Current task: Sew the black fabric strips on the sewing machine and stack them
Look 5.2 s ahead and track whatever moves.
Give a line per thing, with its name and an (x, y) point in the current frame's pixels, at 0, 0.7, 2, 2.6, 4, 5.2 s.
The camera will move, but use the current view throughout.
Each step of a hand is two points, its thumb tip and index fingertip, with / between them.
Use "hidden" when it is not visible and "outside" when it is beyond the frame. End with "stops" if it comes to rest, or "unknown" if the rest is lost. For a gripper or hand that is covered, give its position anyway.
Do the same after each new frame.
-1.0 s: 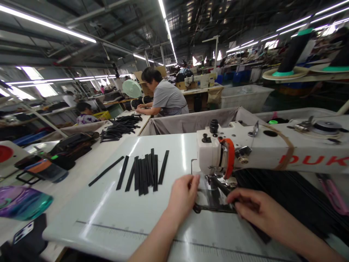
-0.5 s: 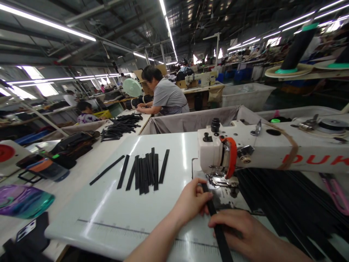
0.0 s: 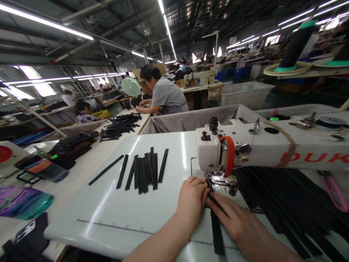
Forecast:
black fabric strip: (215, 221) (215, 218) (211, 189) (209, 182) (183, 177) (214, 204)
left hand: (208, 187)/(211, 191) (208, 187)/(213, 193) (207, 184)/(212, 189) (208, 185)/(211, 192) (200, 169)/(200, 174) (211, 195)/(213, 189)
right hand: (233, 216)/(209, 201) (229, 212)/(206, 198) (223, 203)/(213, 204) (225, 198)/(211, 189) (222, 202)/(211, 193) (224, 234)/(216, 214)

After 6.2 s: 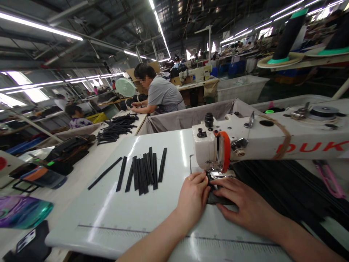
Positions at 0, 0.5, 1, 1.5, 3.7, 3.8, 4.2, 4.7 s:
black fabric strip: (210, 186) (210, 180) (209, 177) (206, 176) (171, 163) stops
black fabric strip: hidden hidden hidden hidden (220, 209) (222, 212) (217, 217) (214, 202)
left hand: (209, 187)/(213, 184) (208, 187)/(214, 182) (207, 184)/(213, 181) (201, 180)/(210, 177) (209, 190)/(212, 178) (206, 187)/(208, 174) (208, 184)/(210, 185) (206, 178)/(210, 181)
right hand: (220, 201)/(213, 195) (218, 197)/(208, 182) (218, 197)/(208, 182) (218, 196)/(209, 182) (228, 208)/(208, 203) unknown

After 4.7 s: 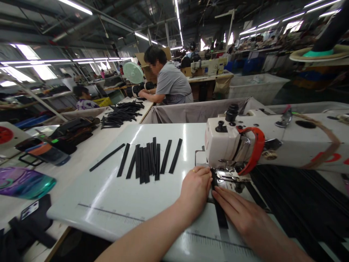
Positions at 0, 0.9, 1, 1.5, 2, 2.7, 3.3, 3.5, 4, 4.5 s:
black fabric strip: (176, 156) (176, 156) (176, 156) (176, 156) (176, 156) (176, 156) (176, 156) (176, 156) (173, 161) (162, 183)
black fabric strip: (218, 202) (217, 195) (217, 197) (218, 189) (215, 180) (214, 177) (214, 176) (214, 175) (192, 151) (205, 219)
left hand: (212, 176)/(216, 180) (213, 179)/(216, 181) (213, 180)/(216, 181) (212, 180)/(217, 182) (213, 180)/(217, 182) (214, 180)/(218, 183) (215, 182)/(218, 181) (212, 180)/(217, 177) (204, 161)/(205, 163) (212, 188)/(211, 186)
right hand: (234, 206)/(213, 194) (233, 204)/(211, 190) (233, 203)/(211, 191) (231, 202)/(215, 197) (229, 196)/(216, 192) (227, 194)/(214, 185) (227, 195)/(213, 186) (227, 195)/(214, 185) (228, 195)/(215, 187) (223, 199)/(215, 189)

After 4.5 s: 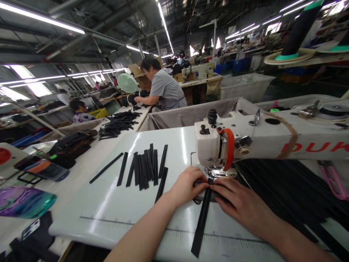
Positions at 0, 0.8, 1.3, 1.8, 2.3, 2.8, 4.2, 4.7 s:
black fabric strip: (161, 187) (158, 193) stops
black fabric strip: (203, 217) (216, 212) (217, 213) (218, 212) (219, 211) (219, 211) (211, 187) (209, 179)
left hand: (207, 187)/(207, 185) (214, 198)/(211, 182) (214, 196)/(212, 182) (213, 196)/(213, 184) (213, 195)/(213, 185) (213, 196)/(212, 183) (209, 181)/(211, 176) (213, 193)/(210, 185)
right hand: (218, 196)/(210, 187) (218, 192)/(211, 182) (218, 192)/(211, 183) (219, 192)/(211, 183) (219, 194)/(211, 183) (218, 193)/(211, 181) (219, 202)/(214, 203) (220, 196)/(213, 196)

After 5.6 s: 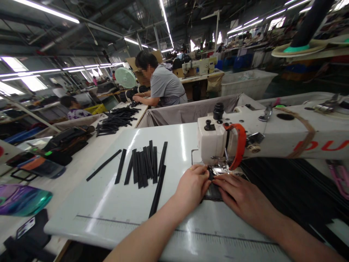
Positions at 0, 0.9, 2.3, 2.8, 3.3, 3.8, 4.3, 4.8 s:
black fabric strip: (158, 191) (157, 190) (153, 163) stops
black fabric strip: (210, 173) hidden (199, 186) (210, 207) (211, 214) (196, 219) (195, 224) (194, 225)
left hand: (210, 180)/(213, 180) (154, 198)/(157, 180) (202, 171)/(199, 173) (206, 216)/(217, 206) (207, 196)/(221, 201) (208, 204)/(221, 227) (214, 207)/(221, 229) (213, 207)/(218, 226)
right hand: (221, 187)/(212, 182) (223, 189)/(213, 182) (218, 201)/(209, 187) unknown

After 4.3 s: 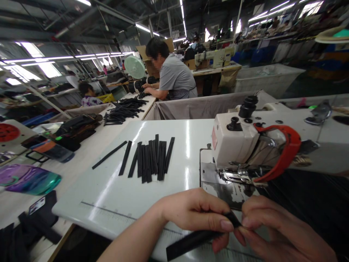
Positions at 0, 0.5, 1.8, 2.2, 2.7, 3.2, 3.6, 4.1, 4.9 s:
black fabric strip: (203, 235) (202, 235) (188, 146) (167, 147) hidden hidden hidden hidden hidden
black fabric strip: hidden hidden hidden hidden (263, 183) (238, 233) (233, 226) (225, 205) (227, 212)
small bunch of black fabric strips: (146, 159) (146, 159) (146, 159) (146, 161) (131, 162) stops
left hand: (235, 227)/(238, 250) (232, 225)/(234, 246) (179, 149)/(181, 140) (178, 154)/(179, 155) (166, 153)/(172, 149) (242, 204)/(234, 196) (216, 186)/(217, 183) (221, 181)/(226, 184) (221, 181)/(225, 188)
right hand: (240, 229)/(247, 232) (241, 227)/(245, 235) (303, 257)/(290, 223) (287, 214)/(271, 197) (262, 179)/(258, 183) (259, 244)/(239, 240) (245, 214)/(218, 200) (242, 208)/(220, 192) (239, 202)/(219, 189)

